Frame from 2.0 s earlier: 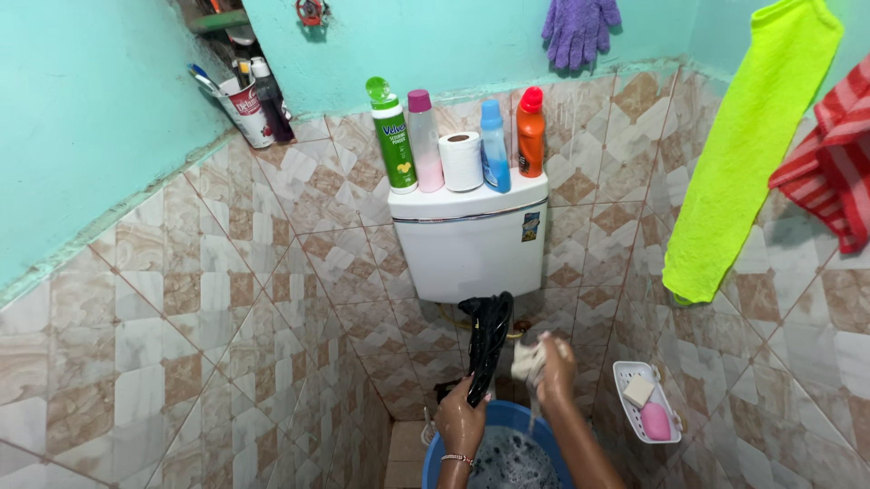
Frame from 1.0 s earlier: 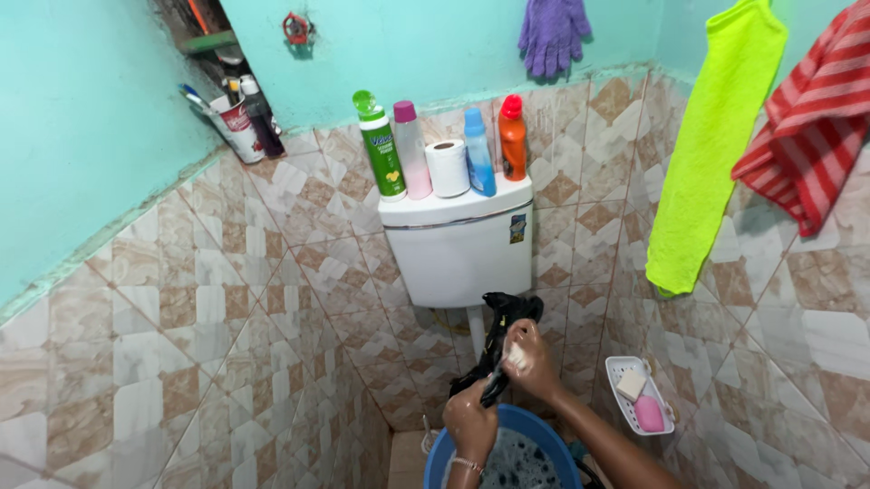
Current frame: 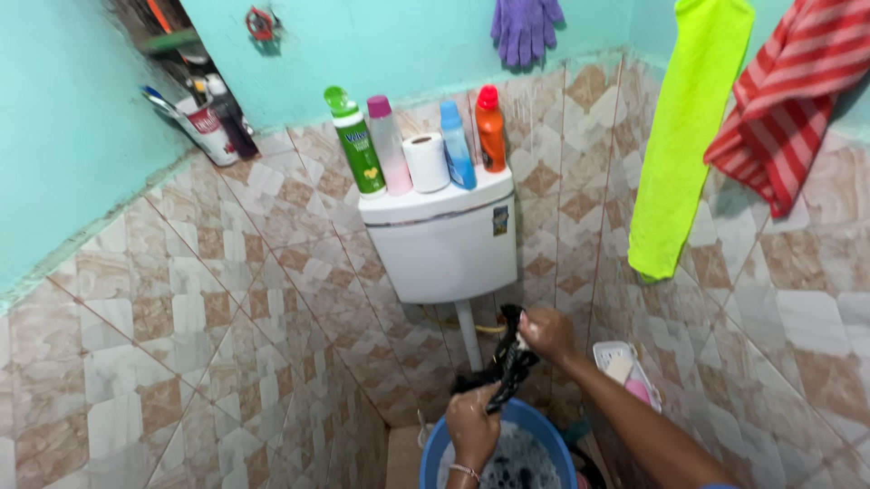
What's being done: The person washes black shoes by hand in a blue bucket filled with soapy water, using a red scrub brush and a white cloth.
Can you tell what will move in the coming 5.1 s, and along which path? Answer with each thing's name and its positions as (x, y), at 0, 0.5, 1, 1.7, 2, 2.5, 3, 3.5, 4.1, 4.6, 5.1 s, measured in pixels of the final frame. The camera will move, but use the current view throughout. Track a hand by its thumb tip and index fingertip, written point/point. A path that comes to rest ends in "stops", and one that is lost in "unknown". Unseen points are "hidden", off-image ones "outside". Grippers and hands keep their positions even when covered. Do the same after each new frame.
black shoe: (507, 364) (508, 362) (476, 448) outside (432, 468) (445, 478) outside outside (436, 444) (393, 486) (394, 466)
white cloth: (522, 337) (540, 332) (513, 487) (476, 474) (433, 480) (448, 433) (466, 461) (452, 473) (501, 455) (447, 443) (439, 430)
left hand: (495, 403)/(495, 387) (496, 407)/(488, 391) outside/(458, 479) outside outside outside/(438, 477) (449, 475)/(434, 472) outside (449, 451)/(424, 424) (434, 476)/(426, 449) (440, 470)/(438, 451)
right hand: (513, 322)/(519, 327) (546, 301)/(554, 306) (497, 442)/(494, 455) (468, 464)/(470, 466) (430, 482)/(436, 469) (448, 441)/(441, 414) (458, 459)/(456, 460) (450, 451)/(453, 447) (499, 452)/(505, 440) (447, 440)/(446, 436) (432, 417)/(436, 418)

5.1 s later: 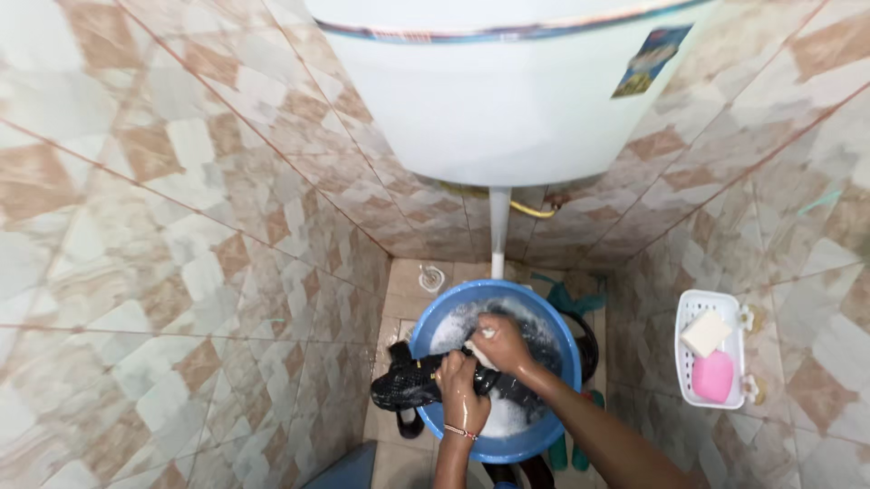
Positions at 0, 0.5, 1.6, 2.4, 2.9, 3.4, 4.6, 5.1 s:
black shoe: (426, 379) (450, 349) (482, 412) (464, 388) (469, 377) (464, 418) (481, 365) (478, 377)
white cloth: (480, 350) (500, 317) (503, 419) (494, 389) (457, 425) (464, 383) (492, 412) (592, 481)
left hand: (476, 393)/(476, 372) (486, 392)/(487, 353) (486, 425)/(482, 397) (451, 422)/(442, 393) (454, 420)/(447, 402) (467, 436)/(459, 420) (478, 411)/(488, 397) (587, 460)/(595, 445)
right hand: (473, 335)/(478, 334) (502, 314)/(509, 314) (515, 387)/(503, 393) (493, 389)/(495, 375) (456, 407)/(456, 398) (466, 378)/(470, 373) (488, 409)/(490, 417) (608, 472)/(599, 476)

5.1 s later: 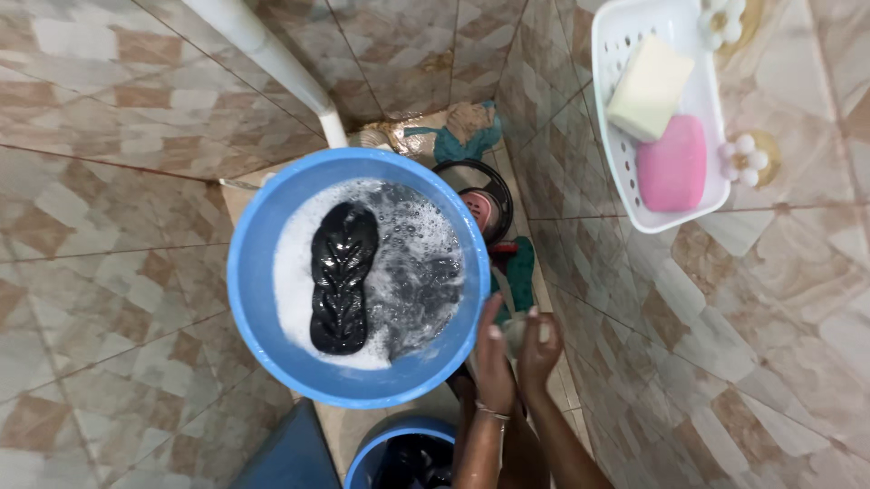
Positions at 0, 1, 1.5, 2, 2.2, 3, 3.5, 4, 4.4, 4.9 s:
black shoe: (341, 278) (341, 278) (341, 278) (341, 278) (341, 278) (312, 307) (304, 314) (315, 298) (303, 317) (310, 324)
white cloth: (517, 334) (512, 312) (510, 302) (510, 302) (510, 302) hidden hidden hidden hidden hidden
red and black scrub brush: (503, 250) (503, 250) (494, 293) (489, 325) (500, 330) (331, 223) (257, 258) (32, 337) (258, 189) (173, 244)
left hand: (489, 329)/(498, 301) (534, 302)/(539, 292) (513, 315)/(520, 311) (527, 327)/(527, 325) (457, 360)/(465, 360) (261, 357)/(277, 336) (251, 355)/(270, 335) (260, 344)/(279, 336) (238, 363)/(263, 346) (253, 365)/(279, 348)
right hand: (531, 317)/(523, 326) (503, 283)/(506, 274) (519, 322)/(516, 313) (509, 329)/(507, 316) (511, 335)/(511, 317) (385, 251)/(389, 211) (330, 259)/(333, 222) (265, 327)/(236, 298) (337, 218)/(326, 177) (297, 285)/(288, 255)

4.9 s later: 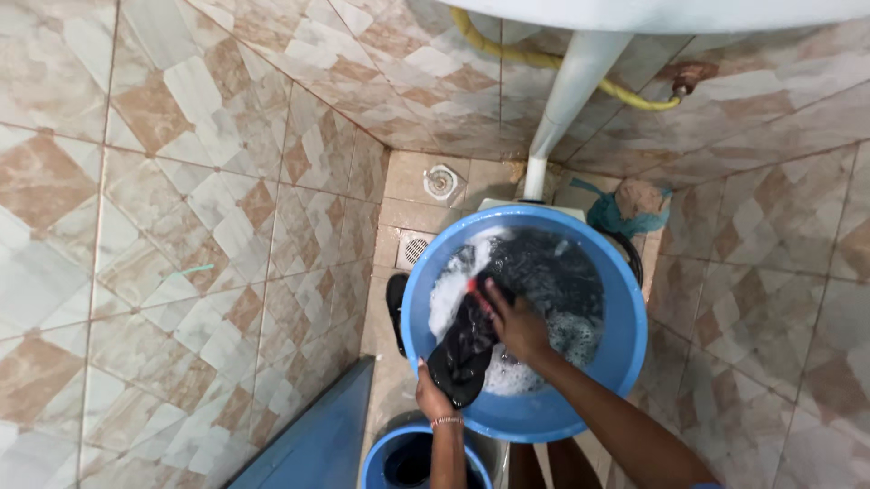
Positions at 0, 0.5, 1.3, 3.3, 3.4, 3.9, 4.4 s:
black shoe: (466, 346) (473, 344) (475, 335) (486, 347) (498, 340) (496, 331) (504, 314)
red and black scrub brush: (489, 297) (463, 350) (442, 366) (517, 278) (526, 264) (575, 301) (511, 297)
left hand: (421, 363)/(439, 356) (422, 361)/(440, 357) (415, 345)/(436, 329) (464, 380)/(453, 379) (480, 380)/(459, 377) (505, 278)/(497, 271) (475, 291)/(495, 284)
right hand: (492, 324)/(496, 296) (479, 358)/(474, 325) (462, 389)/(467, 342) (511, 296)/(520, 269) (523, 280)/(531, 247) (568, 318)/(598, 311) (506, 314)/(525, 279)

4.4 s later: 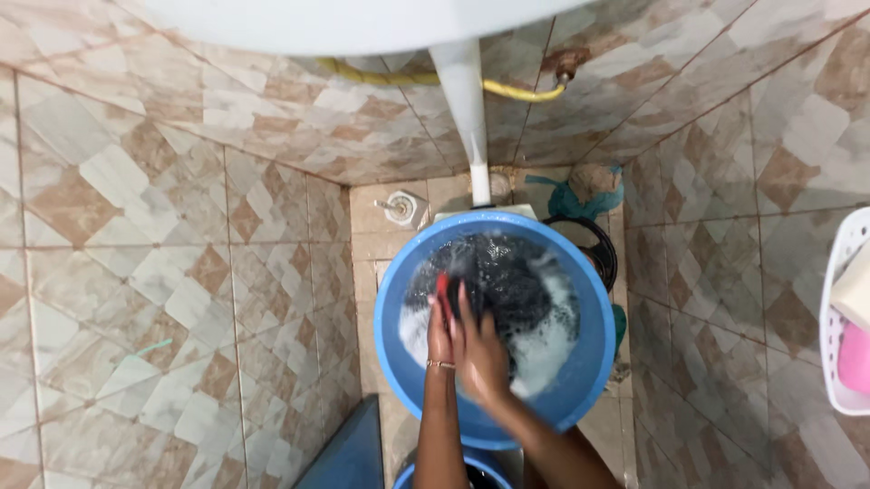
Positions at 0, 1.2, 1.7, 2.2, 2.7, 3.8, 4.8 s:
black shoe: (470, 319) (442, 350) (432, 346) (443, 337) (435, 338) (455, 311) (460, 369)
red and black scrub brush: (455, 302) (467, 330) (496, 290) (513, 311) (470, 330) (540, 297) (435, 341)
left hand: (433, 303)/(453, 292) (456, 351)/(449, 331) (448, 379)/(436, 352) (444, 402)/(433, 368) (434, 396)/(433, 372) (483, 336)/(427, 321) (452, 402)/(444, 350)
right hand: (454, 319)/(464, 281) (482, 338)/(481, 309) (508, 314)/(507, 284) (514, 335)/(525, 320) (477, 363)/(451, 326) (523, 316)/(546, 305) (462, 370)/(428, 335)

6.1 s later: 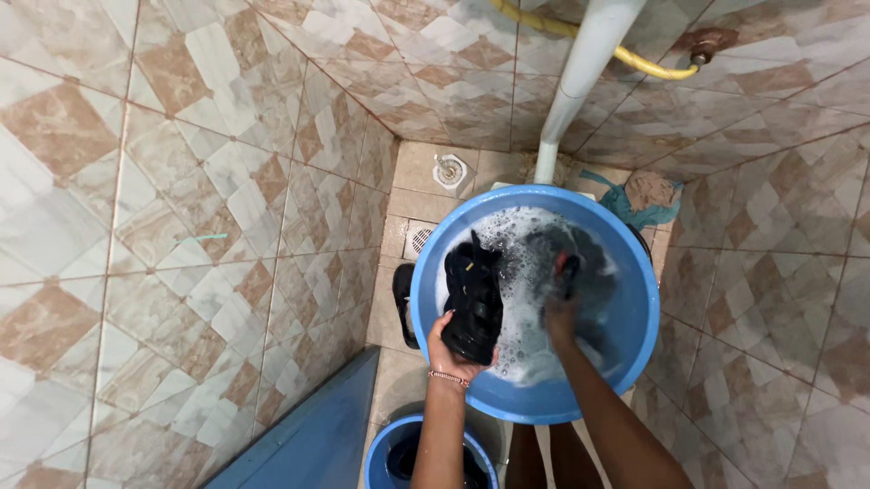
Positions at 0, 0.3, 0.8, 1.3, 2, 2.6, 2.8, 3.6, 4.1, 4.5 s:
black shoe: (473, 300) (483, 295) (519, 279) (482, 298) (494, 284) (500, 303) stops
white cloth: hidden hidden hidden hidden (656, 423) (656, 423) (647, 427) (614, 443) (556, 323) (532, 349)
red and black scrub brush: (564, 273) (473, 329) (461, 290) (567, 290) (565, 275) stops
cream soap bar: outside outside outside outside outside outside (706, 453) (628, 488) (616, 348) hidden
left hand: (448, 313)/(472, 308) (458, 311)/(469, 304) (491, 316)/(486, 304) (461, 331)/(480, 318) (534, 362)/(529, 346) (617, 437)/(625, 432) (624, 438)/(638, 443) (605, 445)/(602, 426) (525, 390)/(527, 375) (491, 387)/(501, 385)
right hand: (542, 301)/(564, 281) (481, 363)/(486, 321) (476, 349)/(469, 317) (569, 319)/(596, 284) outside outside (704, 440)/(717, 430) (639, 467)/(638, 447) (601, 357)/(610, 330) (542, 345)/(551, 341)

